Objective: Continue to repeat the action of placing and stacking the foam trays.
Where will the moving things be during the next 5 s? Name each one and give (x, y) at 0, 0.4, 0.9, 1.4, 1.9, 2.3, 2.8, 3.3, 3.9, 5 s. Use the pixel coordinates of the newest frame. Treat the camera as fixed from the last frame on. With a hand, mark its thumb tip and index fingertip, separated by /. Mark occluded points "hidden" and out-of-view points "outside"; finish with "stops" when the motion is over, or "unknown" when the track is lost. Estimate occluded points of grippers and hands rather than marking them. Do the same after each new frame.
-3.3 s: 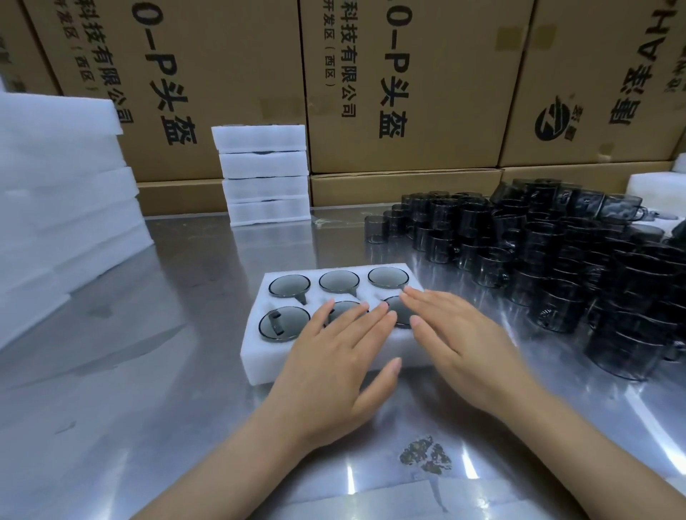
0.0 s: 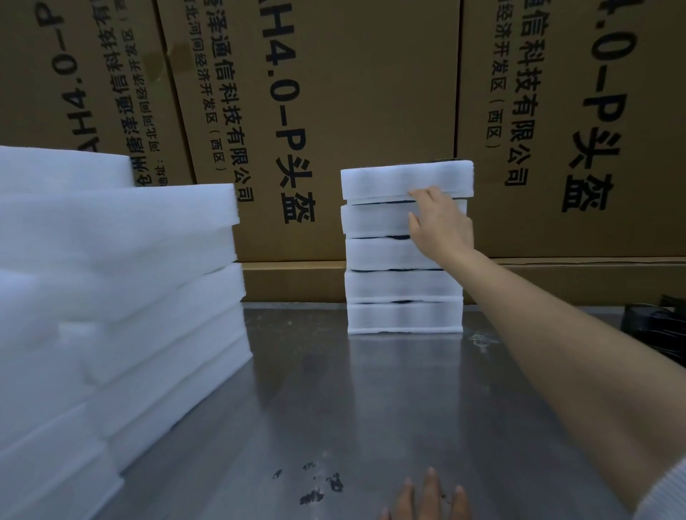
white six-hole foam tray: (27, 311) (27, 311) (27, 311) (27, 311) (27, 311) (27, 311) outside outside outside outside

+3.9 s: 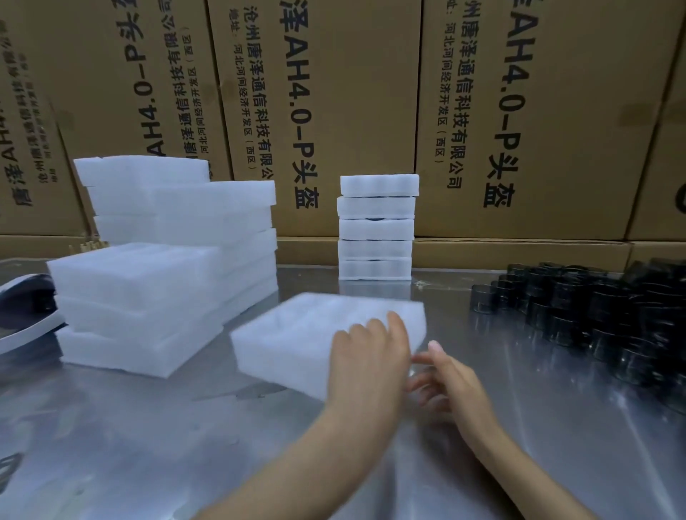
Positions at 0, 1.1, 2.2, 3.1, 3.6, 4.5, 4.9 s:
white six-hole foam tray: (322, 341) (444, 385) (470, 402) (479, 402) (475, 404) (484, 403) (484, 403)
smoky black glass cup: hidden hidden hidden (477, 301) (421, 338) (424, 345) (426, 344)
left hand: (382, 402)/(372, 344) (379, 331)/(408, 355) (397, 350)/(405, 346) (396, 347)/(406, 345) (396, 339)/(407, 343) (402, 353)/(423, 326) (407, 354)/(423, 325)
right hand: (427, 343)/(407, 362) (519, 341)/(516, 340) (612, 327)/(633, 313) (495, 319)/(487, 313) (439, 346)/(425, 344) (446, 350)/(421, 318) (448, 347)/(418, 319)

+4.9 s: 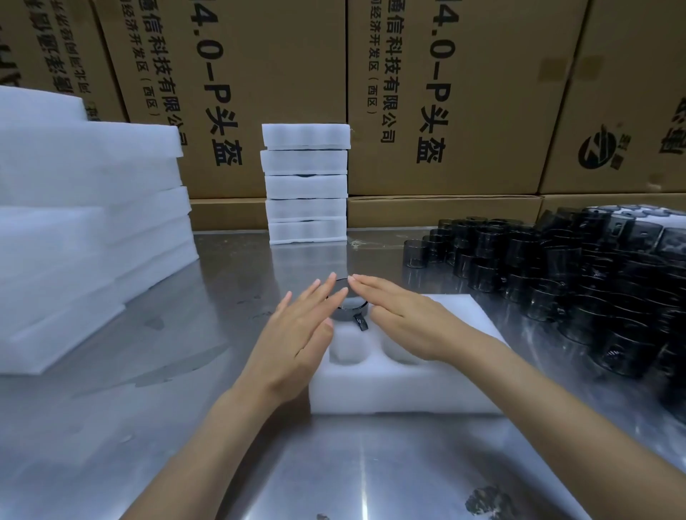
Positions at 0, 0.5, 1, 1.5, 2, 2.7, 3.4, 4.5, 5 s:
smoky black glass cup: hidden hidden hidden hidden (552, 236) (555, 240) (412, 290) (400, 299) (401, 301)
left hand: (330, 315)/(348, 282) (337, 310)/(340, 274) (342, 317)/(344, 280) (342, 318)/(354, 291) (331, 332)/(342, 296) (331, 332)/(342, 296) (331, 332)/(341, 296) (333, 333)/(342, 295) (391, 320)/(393, 264)
right hand: (374, 303)/(344, 276) (343, 312)/(342, 269) (345, 313)/(345, 275) (345, 315)/(345, 291) (535, 257)/(546, 235) (562, 230)/(565, 234) (421, 282)/(419, 293) (395, 290)/(403, 312) (425, 281)/(403, 260)

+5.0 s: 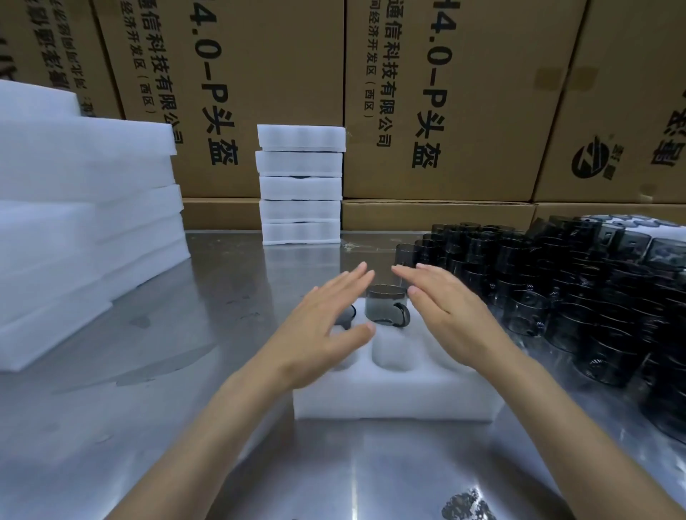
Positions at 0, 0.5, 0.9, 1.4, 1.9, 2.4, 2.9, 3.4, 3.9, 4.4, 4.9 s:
smoky black glass cup: (526, 312) (526, 312) (526, 312) (519, 304) (468, 279) (449, 300) (447, 306) (447, 315) (444, 314) (433, 303) (433, 303)
smoky black glass cup: hidden hidden (574, 327) (574, 327) (574, 327) (574, 327) (574, 327) (574, 327) (574, 327) (577, 319) (498, 321)
left hand: (374, 323)/(379, 267) (379, 351)/(391, 296) (375, 344)/(387, 311) (379, 362)/(386, 347) (381, 364)/(387, 347) (382, 359)/(386, 346) (385, 357)/(390, 341) (435, 337)/(432, 291) (438, 349)/(432, 307) (402, 335)/(395, 346) (335, 319)/(351, 332)
right hand: (411, 285)/(391, 264) (391, 315)/(370, 290) (395, 298)/(384, 287) (499, 316)/(505, 308) (451, 267)/(457, 279) (428, 298)/(438, 282) (455, 284)/(437, 256) (454, 306)/(435, 275) (445, 317)/(431, 295) (524, 327)/(546, 313) (489, 324)/(487, 293)

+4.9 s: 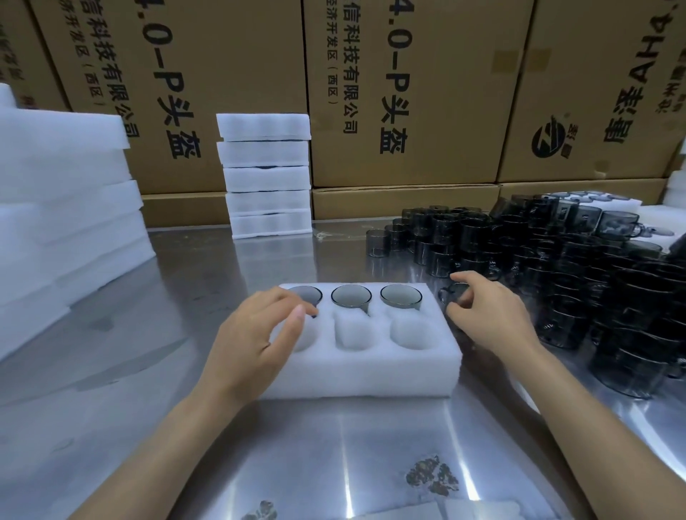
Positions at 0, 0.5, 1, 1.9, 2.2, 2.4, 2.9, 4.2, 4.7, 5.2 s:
white six-hole foam tray: (360, 338) (357, 337) (363, 315) stops
smoky black glass cup: (459, 296) (465, 292) (420, 260) (298, 302) (298, 305) (298, 313) (306, 308) stops
smoky black glass cup: hidden hidden hidden hidden hidden hidden hidden (445, 229) (362, 283) (359, 296)
left hand: (296, 305)/(316, 317) (312, 371)/(316, 293) (332, 363)/(317, 286) (320, 355)/(280, 264) (310, 335)/(293, 262) (297, 341)/(307, 294) (293, 329)/(306, 297) (322, 339)/(316, 329) (319, 341)/(317, 330) (320, 340)/(319, 325)
right hand: (453, 301)/(450, 271) (441, 301)/(459, 272) (396, 259)/(421, 222) (274, 319)/(280, 273) (298, 315)/(303, 257) (308, 321)/(300, 284) (333, 287)/(326, 282) (443, 227)/(450, 233) (357, 290)/(371, 295) (344, 307)/(363, 310)

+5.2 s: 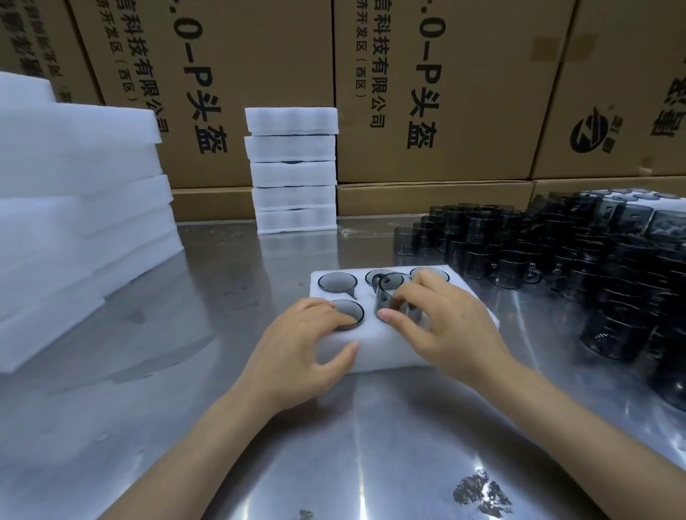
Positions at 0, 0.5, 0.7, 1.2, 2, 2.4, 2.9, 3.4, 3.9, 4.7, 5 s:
smoky black glass cup: (512, 269) (512, 269) (512, 269) (512, 269) (516, 269) (510, 268) (515, 287) (461, 274) (453, 294) (452, 307) (452, 309)
left hand: (357, 342)/(354, 326) (403, 353)/(398, 279) (396, 352)/(396, 291) (392, 355)/(389, 318) (383, 353)/(388, 322) (375, 345)/(387, 319) (372, 350)/(385, 320) (368, 356)/(383, 320) (369, 357)/(384, 321) (461, 351)/(451, 290) (455, 368)/(439, 315)
right hand: (382, 309)/(400, 312) (409, 307)/(398, 263) (415, 305)/(394, 271) (399, 318)/(386, 286) (506, 284)/(507, 262) (512, 276)/(515, 249) (494, 282)/(507, 299) (448, 275)/(458, 285) (452, 302)/(439, 266) (461, 305)/(438, 279) (459, 309)/(436, 283)

